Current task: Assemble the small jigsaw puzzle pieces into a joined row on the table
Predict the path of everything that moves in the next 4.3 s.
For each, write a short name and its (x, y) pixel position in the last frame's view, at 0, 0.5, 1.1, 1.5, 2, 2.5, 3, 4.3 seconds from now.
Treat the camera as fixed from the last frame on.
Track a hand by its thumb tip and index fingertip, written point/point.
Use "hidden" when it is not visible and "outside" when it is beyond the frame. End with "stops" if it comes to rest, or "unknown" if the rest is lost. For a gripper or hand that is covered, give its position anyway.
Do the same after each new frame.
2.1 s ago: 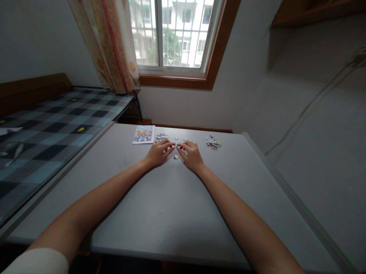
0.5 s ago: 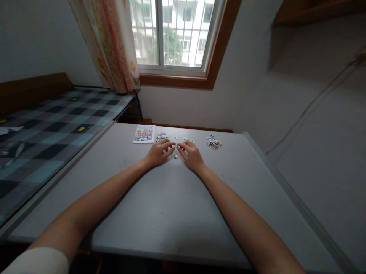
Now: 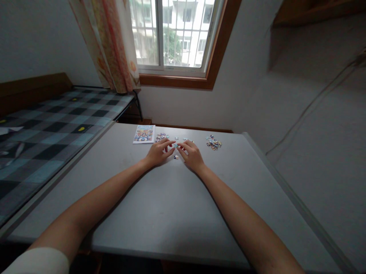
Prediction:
teal jigsaw piece: (178, 146) (177, 147) (177, 146) (177, 146) (177, 146) (177, 146) (177, 146) (190, 135)
right hand: (178, 149)/(175, 146) (178, 149)/(175, 146) (178, 149)/(174, 146) (178, 148)/(175, 146) (178, 148)/(175, 146) (179, 148)/(175, 145) (179, 148)/(175, 146) (192, 137)/(189, 135)

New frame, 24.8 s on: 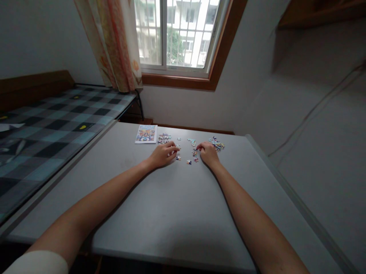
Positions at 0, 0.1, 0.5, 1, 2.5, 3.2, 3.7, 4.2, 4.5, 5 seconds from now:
left hand: (176, 153)/(179, 152) (179, 156)/(181, 154) (195, 178)/(199, 161) (194, 178)/(199, 161) (192, 175)/(197, 164) (192, 175)/(195, 168) stops
right hand: (202, 149)/(196, 150) (202, 149)/(196, 150) (201, 148)/(195, 151) (202, 148)/(196, 150) (195, 147)/(197, 150) stops

